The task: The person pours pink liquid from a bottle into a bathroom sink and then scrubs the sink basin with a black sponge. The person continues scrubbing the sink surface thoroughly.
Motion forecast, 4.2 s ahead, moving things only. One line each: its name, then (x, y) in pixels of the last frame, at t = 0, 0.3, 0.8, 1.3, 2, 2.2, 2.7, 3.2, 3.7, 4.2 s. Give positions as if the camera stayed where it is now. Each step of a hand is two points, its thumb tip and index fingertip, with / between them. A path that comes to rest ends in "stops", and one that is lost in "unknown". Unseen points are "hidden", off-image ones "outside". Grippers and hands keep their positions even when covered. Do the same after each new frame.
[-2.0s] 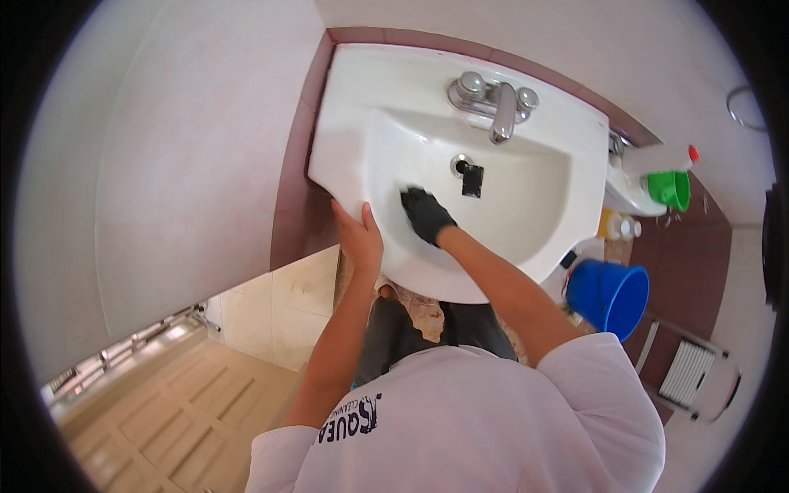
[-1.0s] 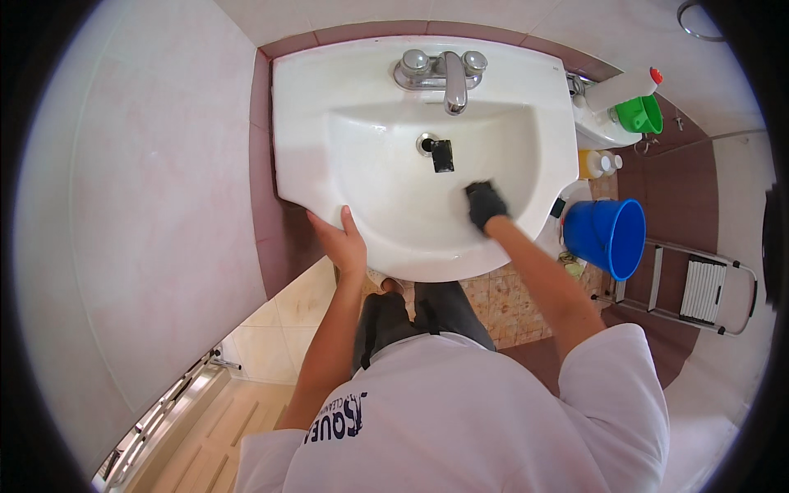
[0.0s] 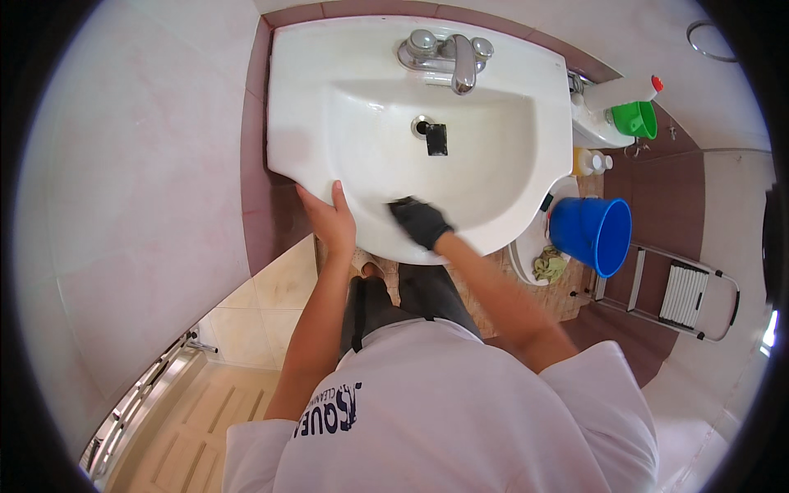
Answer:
worn black scrubbing sponge: (401, 207) (397, 205) (402, 207) (428, 180) (425, 181) (422, 199) (425, 209) (419, 196) (399, 180) (413, 192)
right hand: (398, 215)/(393, 210) (391, 212)/(391, 212) (399, 218)/(392, 210) (423, 186)/(429, 192) (417, 181)/(427, 183) (414, 203)/(419, 199) (413, 211)/(415, 206) (420, 206)/(411, 200) (397, 187)/(400, 186) (412, 196)/(411, 195)

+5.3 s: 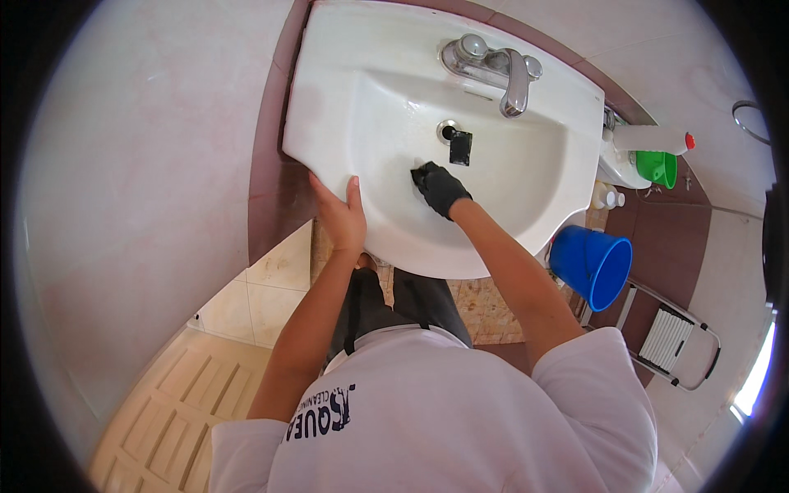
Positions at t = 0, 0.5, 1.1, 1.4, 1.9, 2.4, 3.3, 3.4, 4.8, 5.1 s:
worn black scrubbing sponge: (422, 174) (423, 183) (436, 202) (441, 210) (430, 199) (417, 174) (465, 194) (483, 190) (380, 161) (373, 121)
right hand: (425, 180)/(420, 176) (428, 194)/(422, 187) (438, 213)/(430, 203) (439, 210)/(433, 204) (434, 205)/(429, 200) (419, 186)/(419, 183) (458, 201)/(450, 191) (476, 201)/(468, 189) (383, 174)/(374, 158) (365, 136)/(360, 121)

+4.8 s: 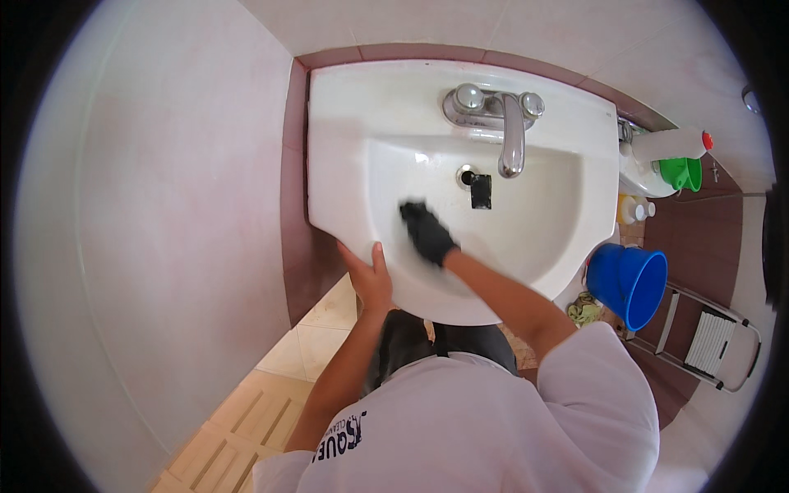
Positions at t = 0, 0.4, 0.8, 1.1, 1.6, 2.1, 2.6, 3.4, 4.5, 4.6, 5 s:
worn black scrubbing sponge: (411, 211) (400, 173) (435, 168) (444, 178) (437, 205) (412, 235) (396, 241) (418, 257) (491, 264) (524, 227) (550, 200)
left hand: (377, 246)/(337, 237) (377, 245)/(339, 236) (377, 246)/(339, 236) (378, 244)/(339, 235) (378, 243)/(339, 234) (372, 245)/(337, 235) (366, 245)/(338, 235) (367, 238)/(338, 228) (491, 280)/(490, 256) (514, 255)/(515, 234) (540, 240)/(542, 215)
right hand: (414, 224)/(405, 208) (394, 188)/(388, 173) (418, 178)/(414, 160) (435, 194)/(431, 181) (431, 220)/(427, 210) (414, 250)/(407, 230) (394, 260)/(387, 231) (420, 273)/(425, 262) (566, 223)/(579, 200) stops

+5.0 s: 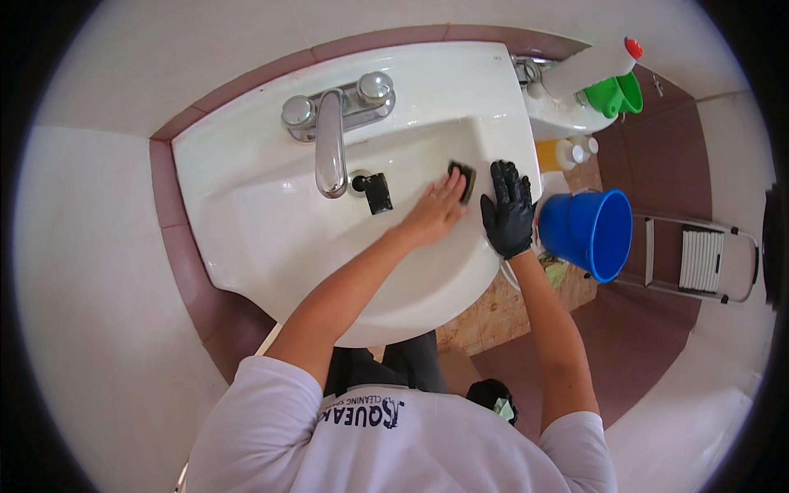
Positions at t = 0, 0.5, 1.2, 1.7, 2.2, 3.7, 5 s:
worn black scrubbing sponge: (461, 180) (446, 244) (455, 222) (458, 175) (458, 180) (460, 180) (464, 230)
left hand: (459, 227)/(457, 198) (449, 249)/(446, 225) (462, 232)/(453, 205) (466, 206)/(456, 180) (467, 213)/(458, 187) (474, 213)/(458, 186) (471, 251)/(462, 220)

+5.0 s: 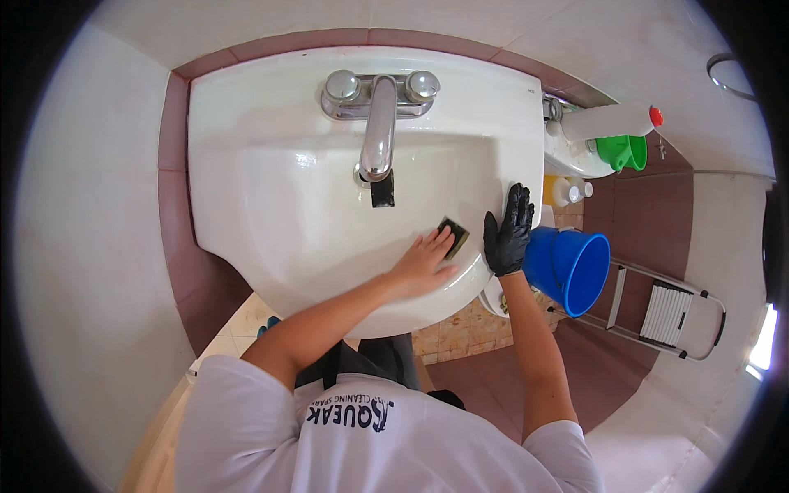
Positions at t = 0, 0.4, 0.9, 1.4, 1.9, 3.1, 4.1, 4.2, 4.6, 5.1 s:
worn black scrubbing sponge: (452, 237) (451, 239) (459, 202) (457, 165) (457, 223) (443, 247) (475, 186) (461, 167) (412, 254) (308, 220)
black rectangular scrubbing pad: (382, 191) (382, 191) (382, 191) (382, 191) (382, 191) (382, 191) (382, 191) (382, 191) (382, 191) (408, 212)
left hand: (457, 259)/(451, 227) (455, 261)/(449, 227) (463, 227)/(454, 194) (468, 201)/(456, 171) (462, 249)/(453, 213) (441, 271)/(437, 245) (480, 236)/(468, 207) (476, 206)/(461, 180) (404, 239)/(402, 230) (334, 257)/(313, 239)

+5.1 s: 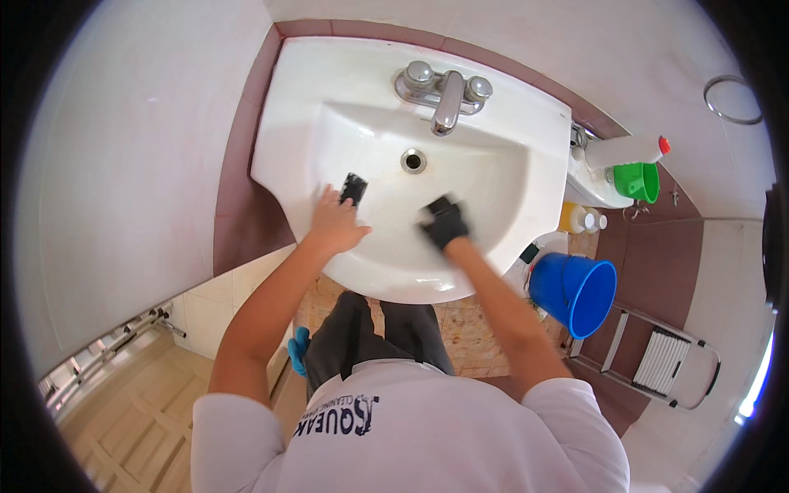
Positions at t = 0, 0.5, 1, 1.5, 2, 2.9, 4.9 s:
worn black scrubbing sponge: (354, 189) (328, 197) (322, 193) (320, 184) stops
black rectangular scrubbing pad: (440, 207) (371, 226) (454, 177) (445, 179) (388, 232) (402, 240) (344, 141)
left hand: (369, 228)/(352, 210) (331, 215)/(328, 213) (322, 205)/(321, 193) (319, 189)/(289, 152) (318, 189)/(288, 153) (319, 186)/(289, 151) (311, 196)/(291, 159)
right hand: (414, 228)/(420, 211) (372, 241)/(376, 219) (429, 200)/(435, 177) (412, 203)/(421, 180) (389, 243)/(394, 222) (410, 244)/(407, 234) (336, 159)/(335, 139)

